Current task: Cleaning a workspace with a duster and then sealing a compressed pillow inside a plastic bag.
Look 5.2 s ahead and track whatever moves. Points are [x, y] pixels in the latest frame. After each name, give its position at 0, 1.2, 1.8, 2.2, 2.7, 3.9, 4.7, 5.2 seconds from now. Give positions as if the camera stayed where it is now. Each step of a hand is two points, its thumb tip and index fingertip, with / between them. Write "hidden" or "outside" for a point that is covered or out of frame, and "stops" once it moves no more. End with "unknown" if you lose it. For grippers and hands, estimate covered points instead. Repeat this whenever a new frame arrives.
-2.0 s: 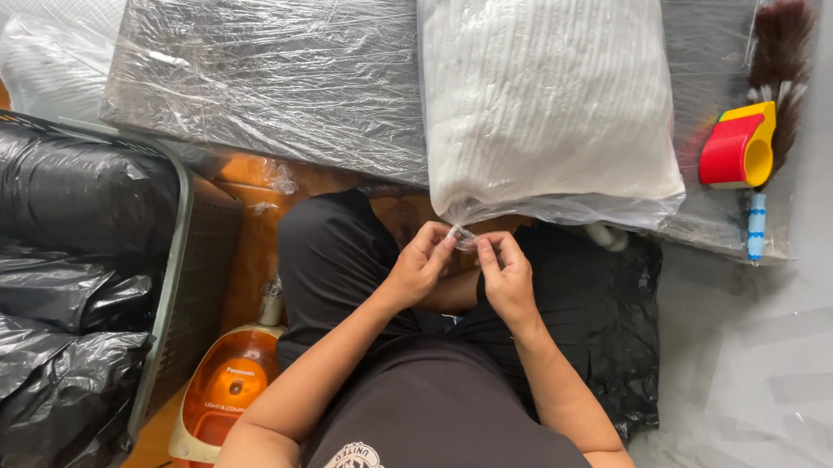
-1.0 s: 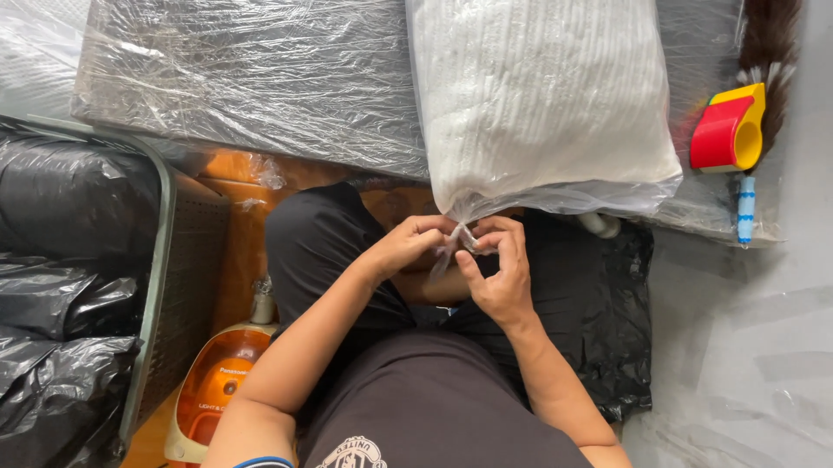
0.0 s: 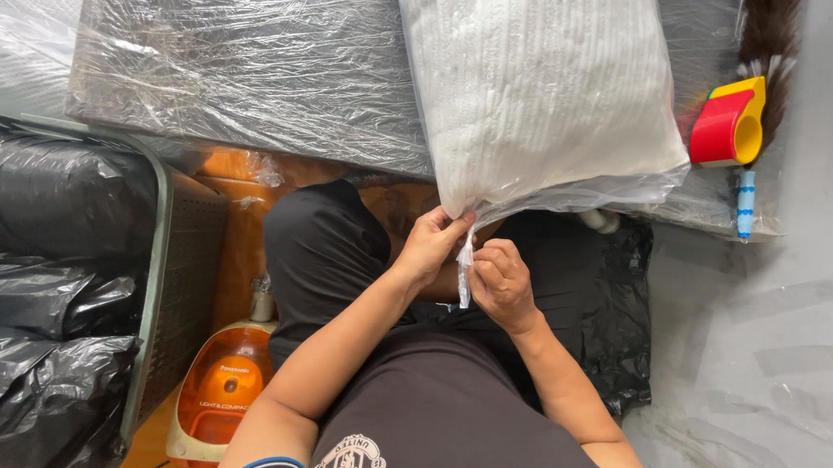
white pillow in clear plastic bag: [539, 72] [516, 66] [522, 65] [525, 29] stops
small strip of clear tape: [469, 256] [502, 298] [519, 253] [447, 231] hidden hidden hidden hidden
left hand: [478, 212]/[475, 219] [421, 169]/[423, 159] [429, 254]/[431, 237] [439, 235]/[436, 223] [410, 213]/[404, 210] [302, 123]/[297, 129] [277, 132]/[273, 125] [257, 157]/[268, 174]
right hand: [472, 254]/[476, 271] [505, 303]/[520, 310] [525, 261]/[535, 254] [453, 233]/[452, 227] [424, 207]/[428, 201] [430, 202]/[434, 203] [421, 204]/[423, 204] [482, 226]/[459, 220]

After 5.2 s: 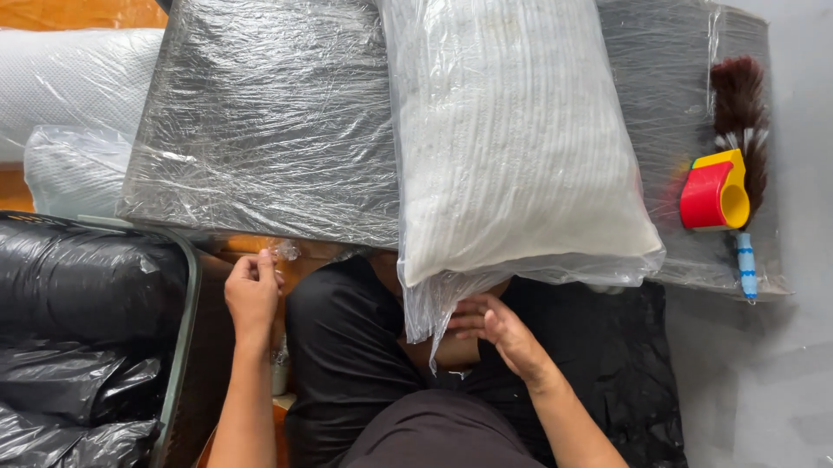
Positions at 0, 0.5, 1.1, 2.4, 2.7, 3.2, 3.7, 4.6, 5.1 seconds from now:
white pillow in clear plastic bag: [508, 110] [503, 112] [495, 109] [499, 126] [503, 123] [496, 114] [495, 115] [493, 104] [503, 93]
left hand: [273, 252]/[282, 265] [420, 255]/[409, 256] [379, 250]/[373, 262] [393, 308]/[395, 315] [378, 295]/[370, 272] [510, 170]/[490, 109] [506, 179]/[487, 113] [442, 125]/[376, 92] [448, 109]/[423, 113]
right hand: [482, 309]/[461, 301] [484, 309]/[473, 320] [634, 259]/[641, 253] [486, 300]/[484, 306] [506, 340]/[504, 352] [517, 160]/[564, 112] [515, 165]/[556, 121] [590, 148]/[619, 130] [601, 167]/[609, 168]

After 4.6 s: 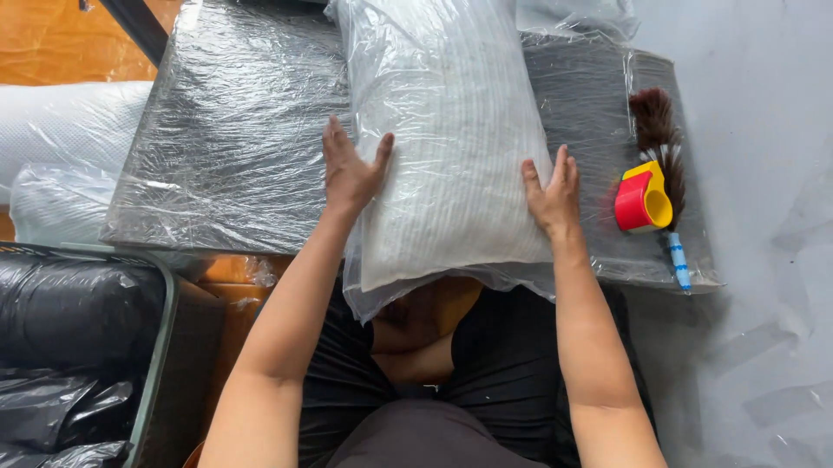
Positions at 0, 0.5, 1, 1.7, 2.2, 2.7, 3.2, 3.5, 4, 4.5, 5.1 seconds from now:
white pillow in clear plastic bag: [449, 130] [456, 121] [455, 129] [453, 150] [447, 148] [446, 141] [447, 135] [453, 129] [453, 129] [451, 127] [402, 147]
brown feather duster with blue handle: [661, 160] [661, 160] [661, 160] [661, 160] [661, 160] [661, 160] [661, 160] [661, 160] [666, 160] [668, 91] [616, 123]
left hand: [400, 143]/[342, 120] [403, 129]/[383, 135] [357, 238]/[350, 242] [338, 289]/[348, 295] [349, 291]/[349, 306] [346, 303]/[348, 316] [335, 299]/[335, 289] [305, 291]/[297, 273] [491, 264]/[477, 201] [469, 286]/[481, 291] [251, 257]/[250, 258]
right hand: [528, 159]/[554, 145] [539, 175]/[552, 179] [537, 248]/[556, 235] [582, 282]/[584, 280] [373, 316]/[384, 287] [367, 305]/[363, 299] [468, 290]/[464, 289] [639, 254]/[655, 245] [679, 255]/[691, 252] [661, 229]/[680, 217] [605, 213]/[611, 193]

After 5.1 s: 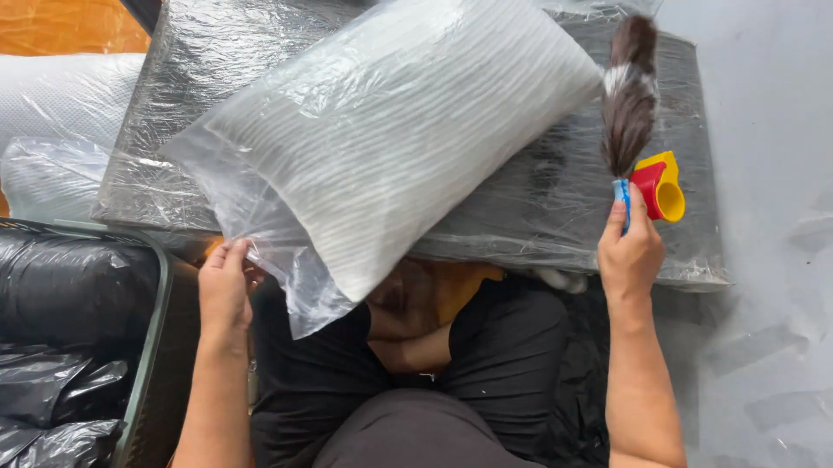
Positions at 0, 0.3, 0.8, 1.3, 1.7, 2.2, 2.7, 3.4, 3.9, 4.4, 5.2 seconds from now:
white pillow in clear plastic bag: [404, 130] [393, 118] [394, 126] [393, 119] [394, 124] [402, 114] [403, 119] [404, 122] [446, 118] [429, 113] [417, 120]
brown feather duster with blue handle: [630, 110] [433, 137] [548, 34] [549, 51] [602, 115] [727, 115] [701, 164] [680, 162] [680, 162] [680, 162] [703, 161]
left hand: [244, 241]/[244, 241] [383, 244]/[331, 196] [405, 262]/[380, 219] [405, 262]/[376, 218] [403, 266]/[372, 217] [401, 271]/[365, 227] [349, 281]/[358, 251] [372, 287]/[349, 285] [331, 263]/[295, 250] [289, 159]/[266, 157] [352, 286]/[358, 289]
right hand: [612, 206]/[621, 185] [548, 220]/[550, 194] [584, 96]/[590, 79] [583, 173]/[591, 154] [586, 227]/[592, 206] [717, 227]/[737, 208] [709, 245]/[732, 242] [498, 160]/[489, 168] [574, 15]/[575, 63] [447, 108]/[460, 60] [699, 262]/[719, 259]

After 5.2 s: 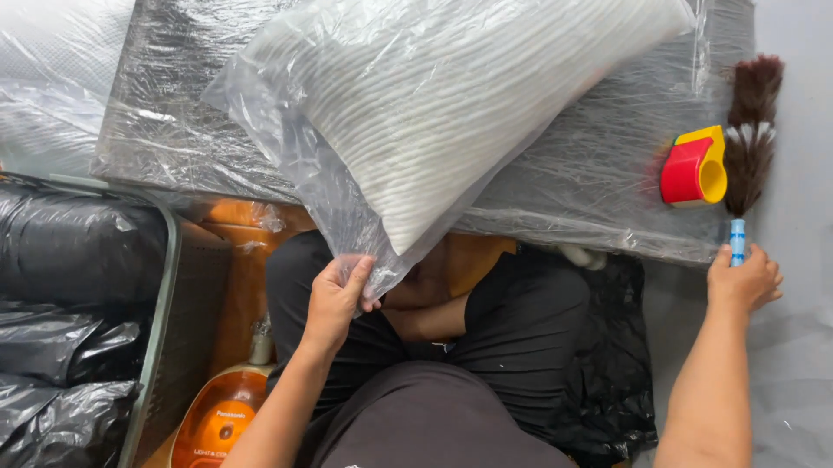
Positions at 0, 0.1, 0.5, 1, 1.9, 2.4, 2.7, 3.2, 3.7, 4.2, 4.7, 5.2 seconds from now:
white pillow in clear plastic bag: [449, 81] [449, 86] [455, 83] [450, 78] [441, 80] [454, 77] [450, 80] [446, 88] [462, 96] [463, 97] [479, 90] [478, 89]
brown feather duster with blue handle: [750, 140] [747, 139] [801, 131] [356, 188] [463, 53] outside outside [705, 58] [683, 86] [611, 83] [373, 172] [495, 124]
left hand: [369, 262]/[375, 264] [369, 265]/[375, 266] [362, 266]/[376, 266] [341, 250]/[350, 256] [353, 255]/[351, 271] [355, 255]/[354, 273] [362, 257]/[361, 271] [397, 271]/[394, 283] [441, 303]/[432, 309] [309, 103]/[263, 68] [361, 178]/[329, 157] [360, 180]/[325, 162]
right hand: [726, 247]/[747, 245] [724, 240]/[745, 237] [768, 209]/[784, 210] [516, 254]/[508, 220] [568, 204]/[574, 167] [699, 77]/[705, 53] [654, 101]/[672, 74] [639, 202]/[648, 175] [616, 245]/[629, 219] [566, 239]/[581, 217] [508, 283]/[501, 244] [583, 255]/[590, 225]

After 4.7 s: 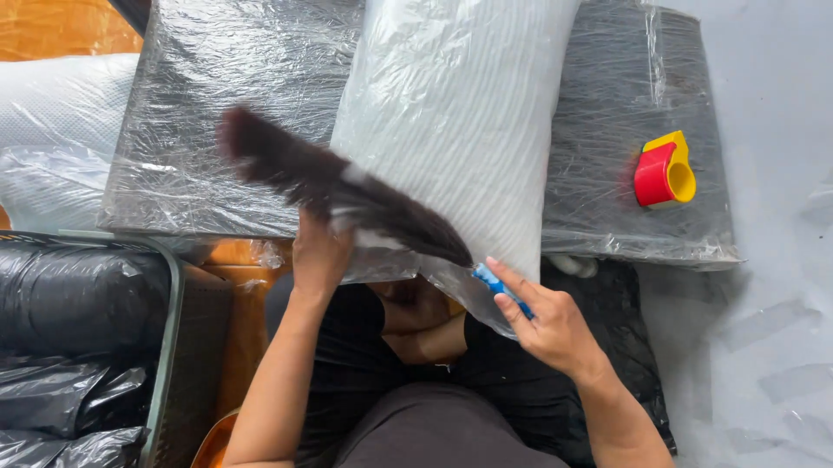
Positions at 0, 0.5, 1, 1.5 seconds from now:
brown feather duster with blue handle: [358, 198] [467, 146] [717, 151] [721, 147]
right hand: [498, 291]/[487, 255] [567, 258]/[570, 230] [717, 246]/[741, 225] [533, 221]/[528, 208]

